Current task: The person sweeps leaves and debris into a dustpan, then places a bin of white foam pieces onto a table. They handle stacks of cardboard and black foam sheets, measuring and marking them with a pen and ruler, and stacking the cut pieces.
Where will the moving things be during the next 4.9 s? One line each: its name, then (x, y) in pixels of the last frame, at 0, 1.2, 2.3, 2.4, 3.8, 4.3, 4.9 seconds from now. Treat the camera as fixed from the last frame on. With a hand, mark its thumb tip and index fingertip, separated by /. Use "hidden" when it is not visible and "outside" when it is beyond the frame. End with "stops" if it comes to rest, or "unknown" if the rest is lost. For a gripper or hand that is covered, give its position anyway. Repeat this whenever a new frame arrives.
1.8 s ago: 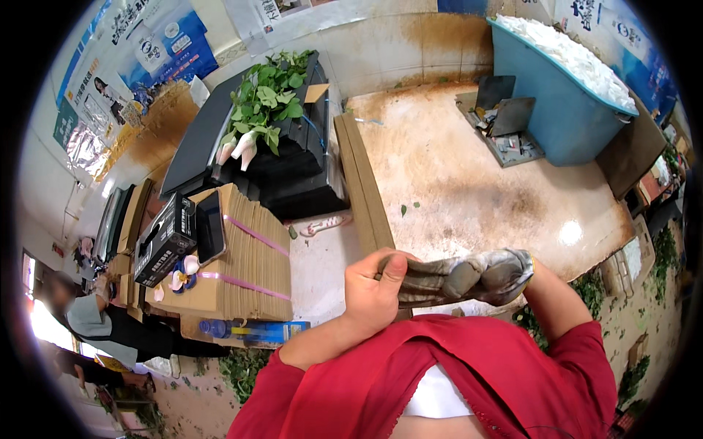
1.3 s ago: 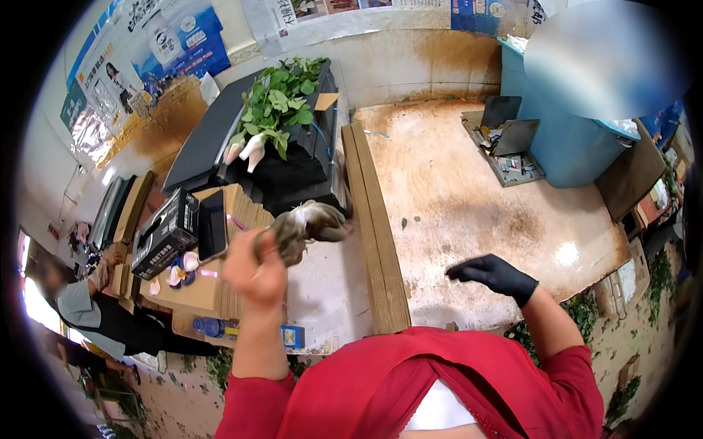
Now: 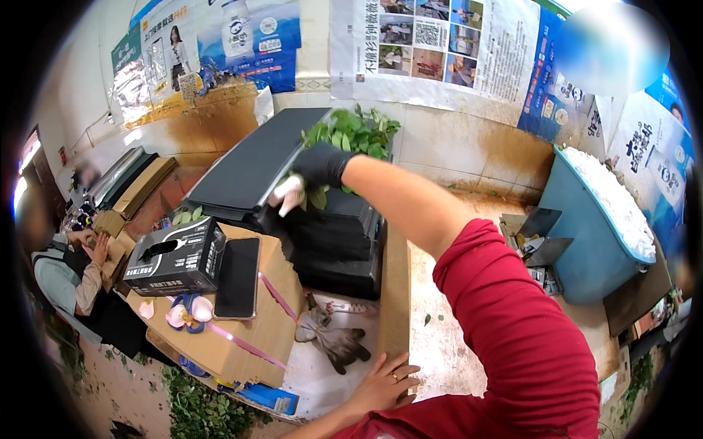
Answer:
bunch of leafy roses: (338, 148) (560, 360) hidden hidden (558, 366) stops
stack of long corrugated cardboard sheets: (395, 291) (395, 291) (395, 291) (395, 291) (404, 333) stops
loose green leaf: hidden (417, 188) (338, 151) (334, 155) (449, 300) stops
left hand: (411, 397)/(417, 382) (411, 385)/(421, 371) (408, 392)/(427, 380) (408, 393)/(426, 380) (428, 395)/(438, 365) (424, 399)/(434, 366) (422, 396)/(430, 353)
right hand: (296, 189)/(295, 181) (522, 374)/(527, 364) (325, 159)/(335, 147) (324, 159)/(333, 149) (420, 408)/(428, 358) (421, 412)/(425, 360) (427, 409)/(425, 366)

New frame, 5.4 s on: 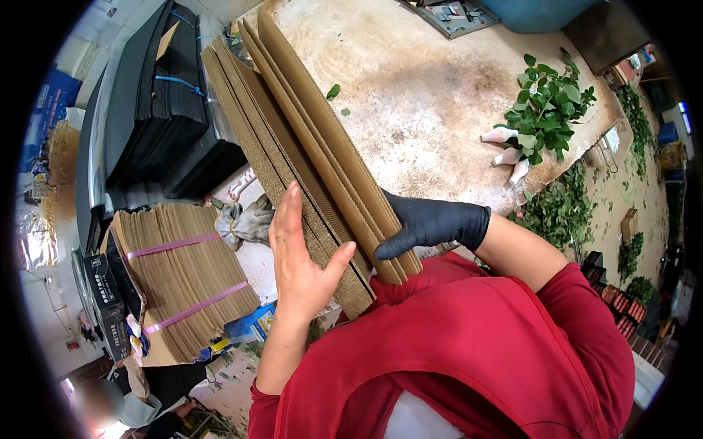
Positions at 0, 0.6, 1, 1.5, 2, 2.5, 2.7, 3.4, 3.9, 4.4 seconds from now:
stack of long corrugated cardboard sheets: (308, 165) (303, 162) (302, 162) (302, 164) (305, 165) (324, 155) (315, 160) (297, 164) (295, 158) (307, 162)
left hand: (349, 246)/(298, 190) (365, 238)/(347, 193) (366, 239)/(335, 185) (355, 243)/(324, 190) (347, 247)/(315, 191) (347, 245)/(321, 196) (353, 240)/(328, 194) (352, 244)/(313, 190) (349, 247)/(305, 190) (344, 248)/(305, 199)
right hand: (380, 260)/(351, 188) (351, 280)/(352, 181) (361, 281)/(355, 185) (364, 282)/(350, 189) (367, 272)/(354, 194) (445, 187)/(446, 133) (394, 230)/(393, 158) (352, 278)/(343, 188) (353, 276)/(342, 193) (435, 193)/(431, 132)

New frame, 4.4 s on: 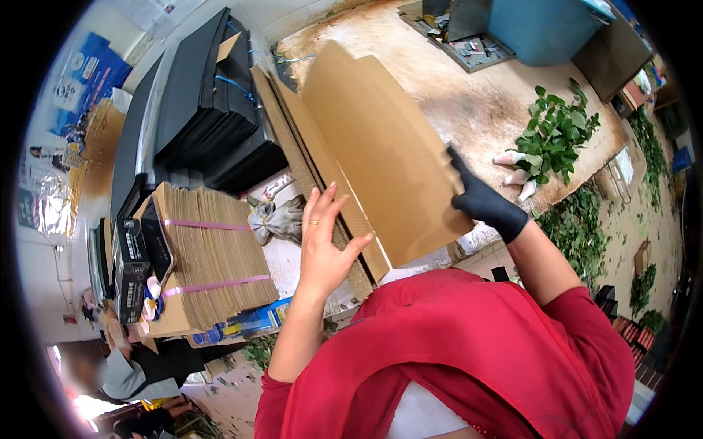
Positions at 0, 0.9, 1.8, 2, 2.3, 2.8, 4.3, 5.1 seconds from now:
stack of long corrugated cardboard sheets: (341, 170) (317, 173) (330, 176) (340, 175) (339, 179) (327, 175) hidden (339, 170)
left hand: (368, 239)/(339, 192) (348, 228)/(331, 187) (344, 232)/(309, 191) (348, 232)/(322, 199) (349, 231)/(336, 198) (354, 231)/(338, 195) unknown
right hand: (448, 201)/(447, 149) (352, 270)/(357, 202) (376, 255)/(368, 195) (414, 228)/(404, 183) (391, 238)/(391, 178) (347, 268)/(354, 202) unknown

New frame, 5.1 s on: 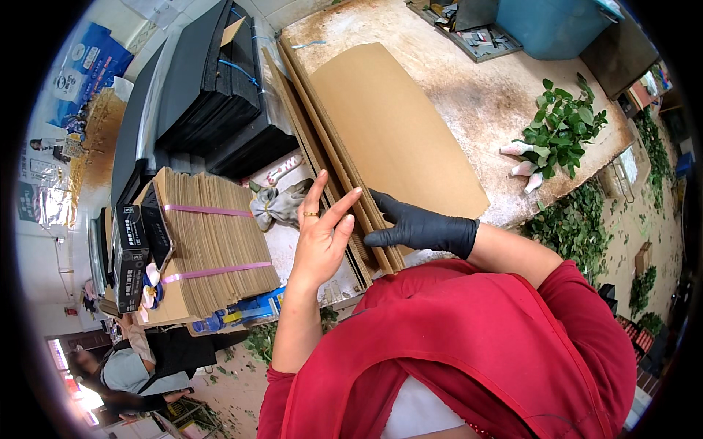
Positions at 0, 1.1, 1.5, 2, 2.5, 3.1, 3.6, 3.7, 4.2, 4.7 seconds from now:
stack of long corrugated cardboard sheets: (346, 154) (357, 156) (369, 153) (359, 157) (360, 157) (360, 157) (376, 159) (377, 155) (379, 149) (373, 149)
left hand: (353, 219)/(356, 194) (354, 221)/(333, 185) (360, 220)/(347, 183) unknown
right hand: (365, 242)/(367, 190) (396, 223)/(399, 172) (359, 249)/(368, 179) (355, 248)/(359, 192) (348, 254)/(352, 195) (399, 225)/(396, 172) (425, 168)/(454, 130) (432, 159)/(462, 128) (434, 150)/(466, 131) (437, 137)/(441, 144)

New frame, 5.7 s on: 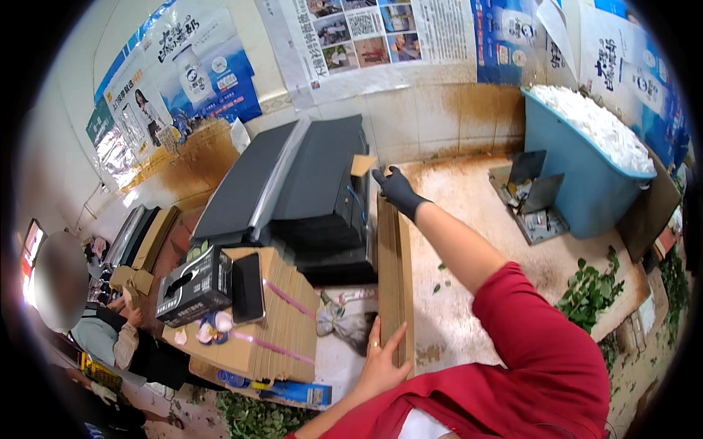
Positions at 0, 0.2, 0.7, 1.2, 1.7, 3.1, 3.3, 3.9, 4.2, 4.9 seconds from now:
stack of long corrugated cardboard sheets: (394, 274) (421, 264) (397, 285) (412, 244) (386, 296) (403, 327) stops
small cardboard card: (362, 165) (402, 141) (467, 365) stops
black marker pen: hidden hidden hidden hidden hidden hidden (531, 308) (536, 365) (495, 371) (486, 383)
left hand: (409, 362)/(404, 326) (413, 360)/(413, 325) (422, 357)/(420, 322) (432, 344)/(429, 321) (388, 355)/(382, 322) (456, 384)/(456, 378) (462, 391)/(462, 364) (449, 409)/(454, 398) (454, 401)/(452, 393) (454, 399)/(460, 384)
right hand: (371, 174)/(384, 177) (383, 157)/(388, 162) (465, 289)/(466, 283) (346, 291)/(340, 283) (430, 217)/(434, 218) (555, 228)/(554, 225) (549, 315)/(547, 311) (523, 364)/(519, 355) (480, 368)/(484, 363) (471, 381)/(475, 373)

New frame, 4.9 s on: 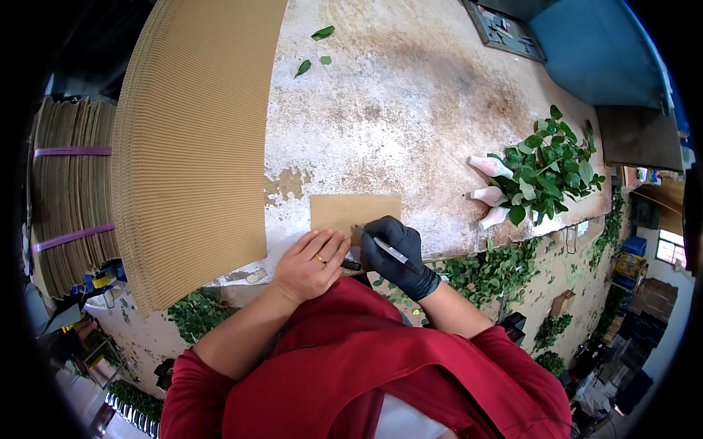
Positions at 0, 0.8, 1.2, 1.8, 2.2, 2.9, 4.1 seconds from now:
stack of long corrugated cardboard sheets: (196, 154) (196, 154) (196, 154) (196, 154) (196, 154) (176, 100) (188, 113)
black marker pen: (388, 249) (377, 249) (380, 249) (422, 246) (409, 227) (237, 207) (243, 245)
black pen cap: (350, 264) (349, 263) (350, 263) (351, 261) (185, 355) (191, 183) (185, 215)
left hand: (338, 265)/(346, 243) (336, 267)/(347, 241) (336, 266)/(348, 241) (338, 262)/(348, 241) (183, 331)/(181, 330) (186, 195)/(190, 161) (183, 211)/(200, 181)
right hand: (362, 241)/(368, 229) (356, 239)/(362, 231) (359, 237)/(364, 231) (397, 222)/(400, 214) (380, 211)/(368, 198) (197, 242)/(226, 149) (193, 284)/(247, 165)

